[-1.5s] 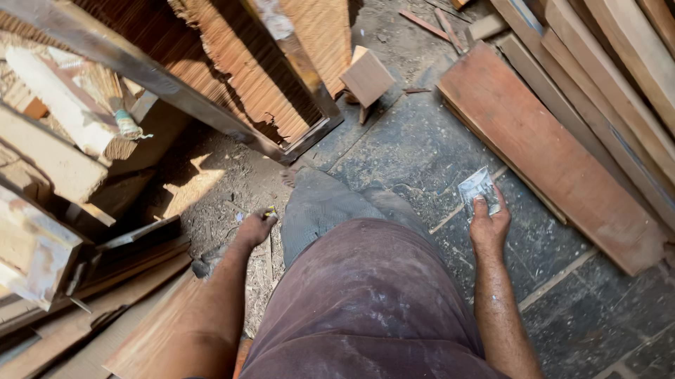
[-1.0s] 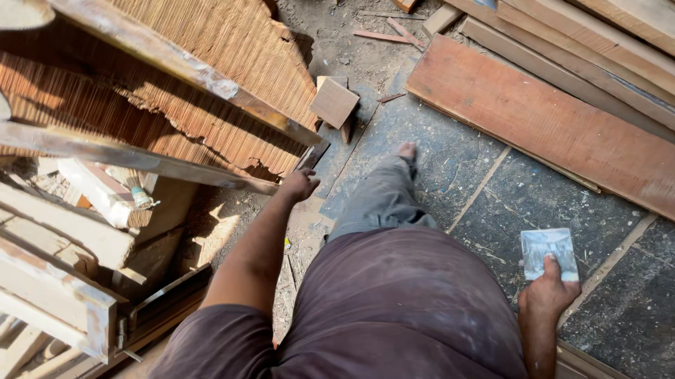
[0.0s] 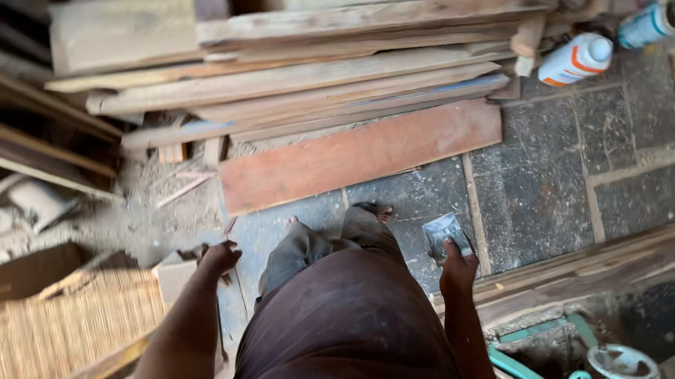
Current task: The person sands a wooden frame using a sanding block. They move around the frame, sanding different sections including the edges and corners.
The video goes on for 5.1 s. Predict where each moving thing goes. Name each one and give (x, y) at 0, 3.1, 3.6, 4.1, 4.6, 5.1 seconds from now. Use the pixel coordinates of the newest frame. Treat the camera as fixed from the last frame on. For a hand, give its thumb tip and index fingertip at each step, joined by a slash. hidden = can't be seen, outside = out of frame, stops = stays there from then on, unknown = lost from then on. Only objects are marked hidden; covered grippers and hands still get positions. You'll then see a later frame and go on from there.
flat metal putty scraper: (447, 238) (623, 289) (599, 297) (621, 321) (592, 322) (596, 328)
left hand: (246, 249)/(239, 240) (507, 152)/(494, 139) (521, 144)/(506, 130) (517, 142)/(509, 131) (526, 149)/(510, 134) (495, 137)/(482, 128)
right hand: (448, 243)/(449, 236) (631, 293)/(624, 286) (600, 297)/(600, 293) (618, 325)/(618, 315) (598, 325)/(593, 318) (609, 330)/(604, 326)

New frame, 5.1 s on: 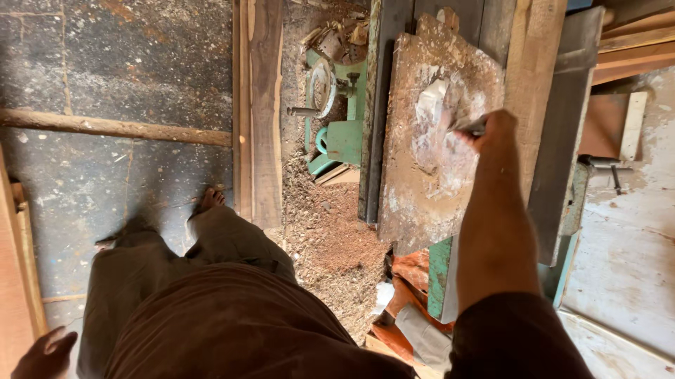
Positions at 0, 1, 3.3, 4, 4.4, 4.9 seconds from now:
flat metal putty scraper: (469, 127) (460, 141) (571, 168) outside outside outside
left hand: (100, 311)/(89, 306) (96, 341)/(78, 339) outside outside outside outside
right hand: (479, 115)/(471, 109) (466, 161)/(463, 145) (522, 176)/(544, 166) outside outside outside

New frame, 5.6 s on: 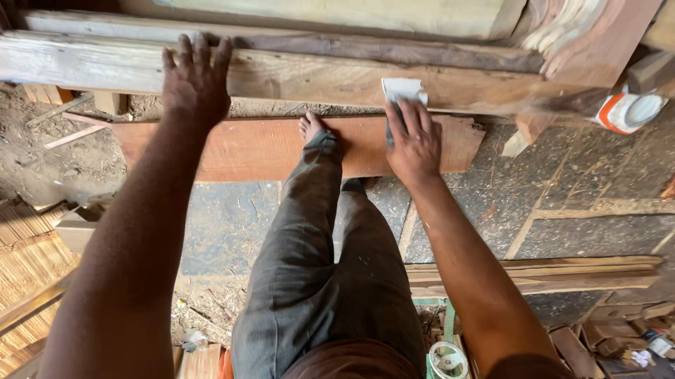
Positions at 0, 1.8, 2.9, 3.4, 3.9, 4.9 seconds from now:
flat metal putty scraper: (403, 103) (565, 84) (105, 99) outside outside outside
right hand: (395, 139)/(387, 103) (551, 107)/(555, 75) (117, 109)/(94, 78) outside outside outside

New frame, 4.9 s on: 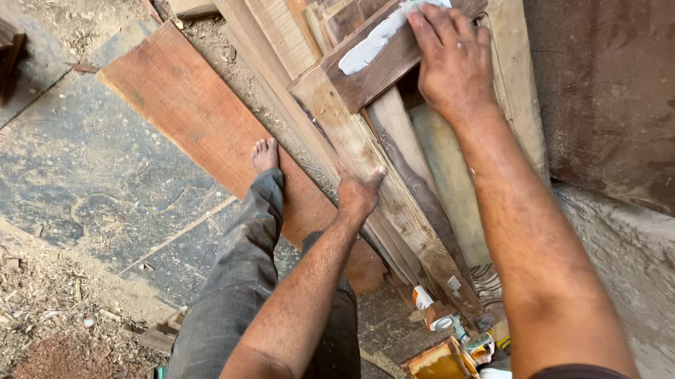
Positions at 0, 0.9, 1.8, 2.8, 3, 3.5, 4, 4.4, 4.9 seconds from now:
flat metal putty scraper: (430, 13) (365, 79) (419, 31) (352, 74) (327, 135) (313, 133) (333, 121) (332, 59) (319, 96)
left hand: (383, 172)/(336, 168) (381, 172)/(338, 169) (384, 172)/(337, 166) (381, 175)/(349, 160) (320, 204)/(302, 180) (245, 224)/(235, 213) (274, 251)/(265, 229) (272, 248)/(264, 229) (292, 252)/(293, 235)
right hand: (425, 61)/(403, 26) (374, 99)/(365, 50) (418, 58)/(399, 25) (366, 105)/(351, 64) (342, 163)/(320, 129) (324, 152)/(316, 118) (325, 149)/(323, 109) (335, 113)/(328, 67) (327, 128)/(318, 88)

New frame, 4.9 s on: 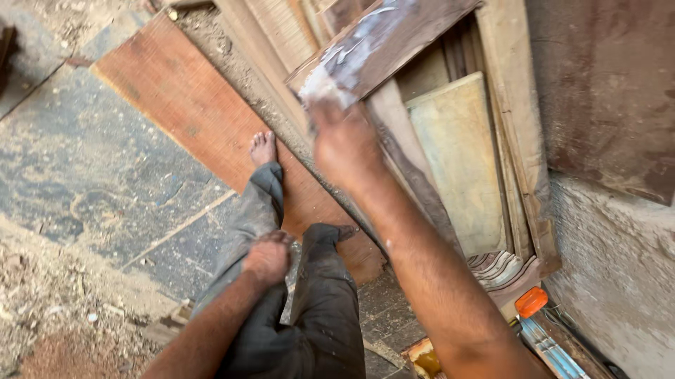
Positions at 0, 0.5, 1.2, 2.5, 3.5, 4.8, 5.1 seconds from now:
flat metal putty scraper: (322, 97) hidden hidden hidden (416, 10) hidden hidden
left hand: (298, 252)/(298, 234) (429, 178)/(425, 143) (425, 166)/(424, 134) (422, 165)/(420, 136) (419, 162)/(421, 133) (412, 159)/(413, 131) (417, 162)/(419, 134)
right hand: (330, 130)/(320, 89) (491, 6)/outside unknown

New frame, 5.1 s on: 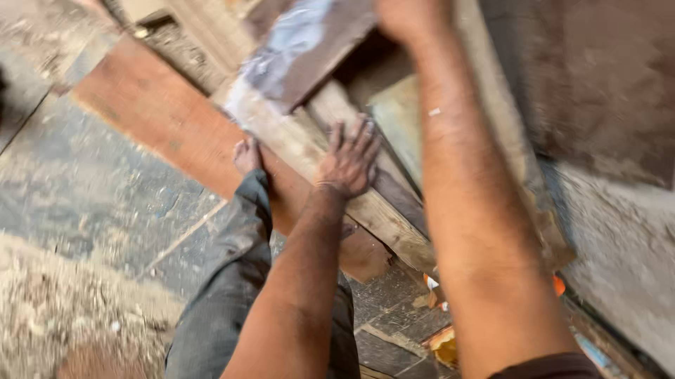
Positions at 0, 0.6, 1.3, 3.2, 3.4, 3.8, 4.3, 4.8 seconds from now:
flat metal putty scraper: hidden (447, 261) (430, 266) (367, 230) (374, 239) (347, 205) (366, 218) (342, 193)
left hand: (375, 170)/(374, 141) (380, 180)/(379, 149) (392, 182)/(389, 146) unknown

